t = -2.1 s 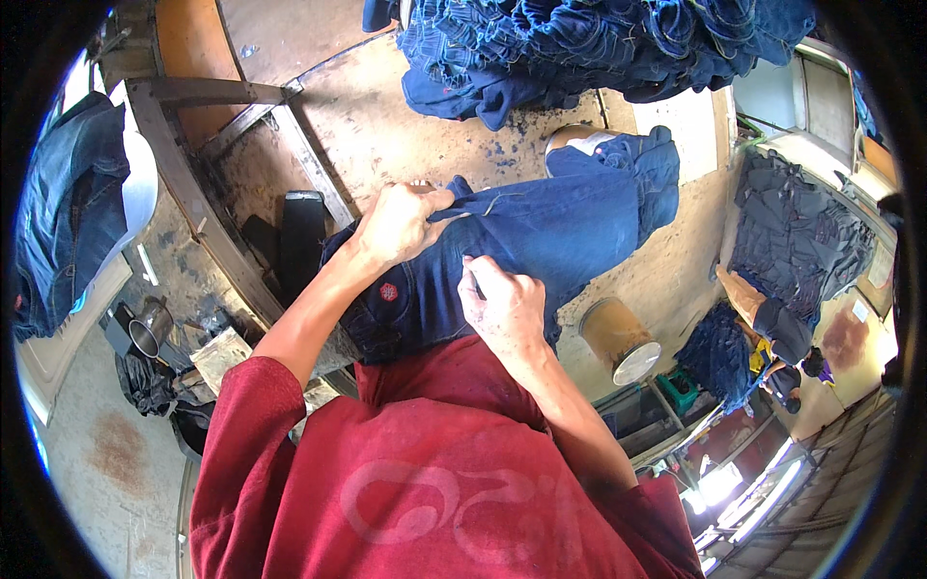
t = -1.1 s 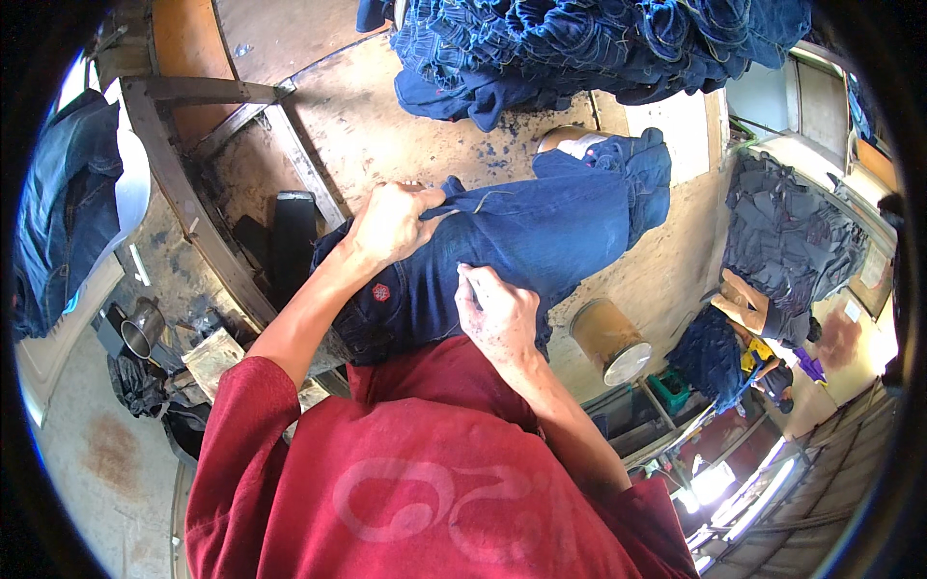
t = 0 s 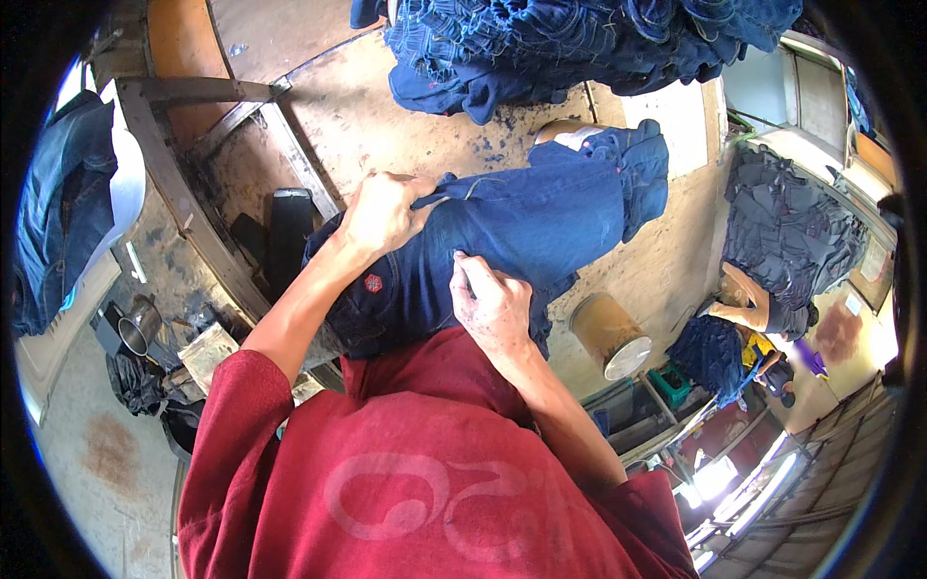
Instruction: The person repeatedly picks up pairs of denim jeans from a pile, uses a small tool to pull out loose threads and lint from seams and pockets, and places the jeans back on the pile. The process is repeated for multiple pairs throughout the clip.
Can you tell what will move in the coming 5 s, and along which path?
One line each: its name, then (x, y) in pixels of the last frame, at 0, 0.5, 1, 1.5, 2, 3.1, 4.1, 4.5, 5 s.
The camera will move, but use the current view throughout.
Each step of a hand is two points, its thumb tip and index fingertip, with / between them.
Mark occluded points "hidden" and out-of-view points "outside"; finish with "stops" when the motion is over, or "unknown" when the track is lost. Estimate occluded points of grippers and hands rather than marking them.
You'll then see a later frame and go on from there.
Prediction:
blue denim jeans with red patch: (481, 234) (481, 236) (481, 235) (481, 233) (463, 245) (474, 276) (474, 285) (469, 289) (467, 295)
small white hand tool: (465, 276) (469, 284) (471, 277) (472, 275) (535, 274) (526, 376) (504, 399) (496, 383) (505, 382)
left hand: (432, 203)/(436, 183) (434, 202)/(430, 189) (436, 202)/(429, 192) (437, 202)/(421, 186) (375, 324)/(322, 318) (432, 383)/(442, 335) (424, 389)/(435, 358) (425, 388)/(433, 357) (423, 389)/(432, 345)
right hand: (461, 271)/(463, 270) (464, 271)/(463, 265) (467, 268)/(468, 265) (470, 268)/(474, 273) (534, 282)/(531, 269) (514, 378)/(522, 380) (507, 386)/(518, 385) (492, 376)/(505, 378) (502, 381)/(514, 379)

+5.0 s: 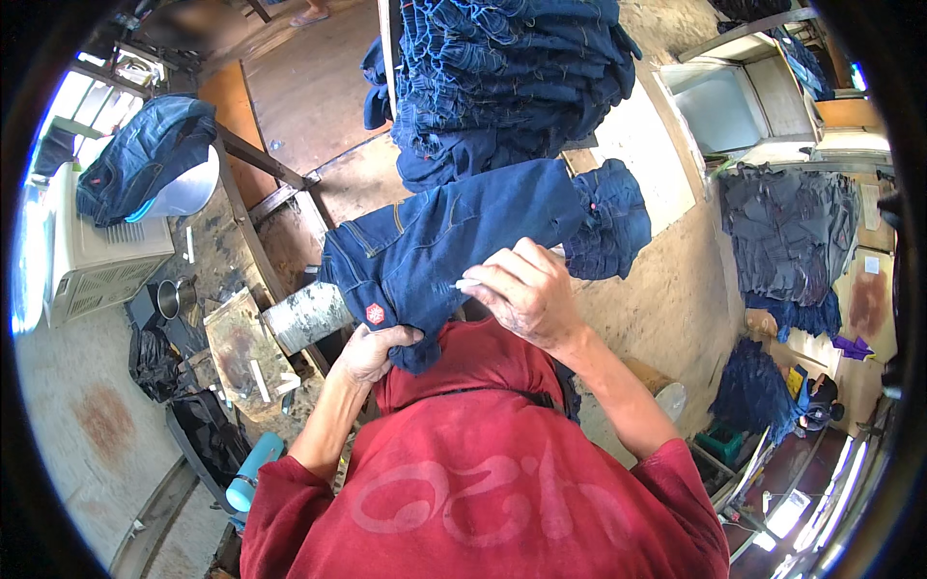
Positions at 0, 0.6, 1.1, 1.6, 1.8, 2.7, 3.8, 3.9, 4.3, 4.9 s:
blue denim jeans with red patch: (443, 249) (441, 248) (440, 243) (466, 232) (463, 229) (481, 231) (475, 232) (475, 231) (473, 232) (459, 235)
small white hand tool: (471, 284) (459, 291) (455, 287) (569, 210) (550, 221) (571, 222) (599, 222) (603, 227) (582, 244) (592, 239)
left hand: (412, 343)/(420, 302) (413, 344)/(419, 318) (415, 343)/(419, 313) (453, 256)/(434, 245) (502, 238)/(496, 233) (536, 239)/(540, 253) (515, 258)/(521, 260) (521, 259)/(527, 264) (519, 267)/(528, 270) (374, 258)/(351, 242)
right hand: (469, 286)/(476, 277) (461, 293)/(464, 280) (455, 288)/(457, 272) (548, 212)/(563, 199) (548, 221)/(553, 210) (551, 226)/(553, 230) (579, 221)/(578, 227) (584, 224)/(584, 230) (569, 239)/(569, 239) (579, 229)/(586, 239)

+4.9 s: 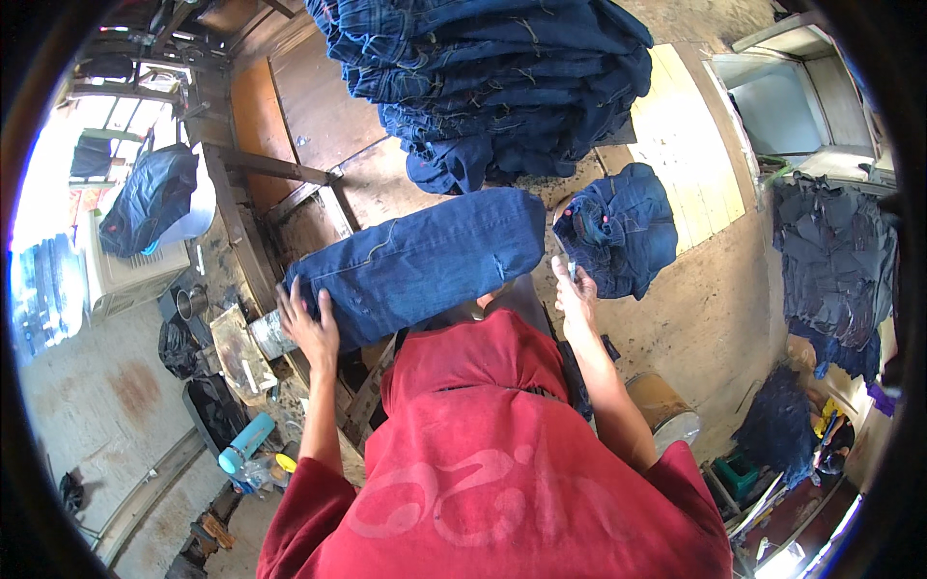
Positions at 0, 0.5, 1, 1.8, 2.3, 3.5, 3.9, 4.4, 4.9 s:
blue denim jeans with red patch: (417, 263) (428, 260) (518, 230) (415, 276) (406, 274) (409, 262) (419, 251) (424, 257) (424, 259)
small white hand tool: (571, 271) (604, 225) (644, 252) (524, 308) (438, 326) (396, 284) (390, 263) (396, 274) (401, 281)
left hand: (331, 288)/(312, 272) (369, 317)/(316, 314) (540, 278)/(534, 282) (344, 357)/(342, 330) (364, 220)/(355, 199) (426, 192)/(410, 197) (421, 185)/(416, 175) stops
right hand: (555, 259)/(564, 270) (588, 212)/(591, 231) (625, 229)/(624, 256) (490, 305)/(512, 319) (443, 324)/(434, 315) (397, 278)/(393, 266) (391, 263)/(389, 254) (397, 268)/(392, 265) (403, 277)/(399, 276)

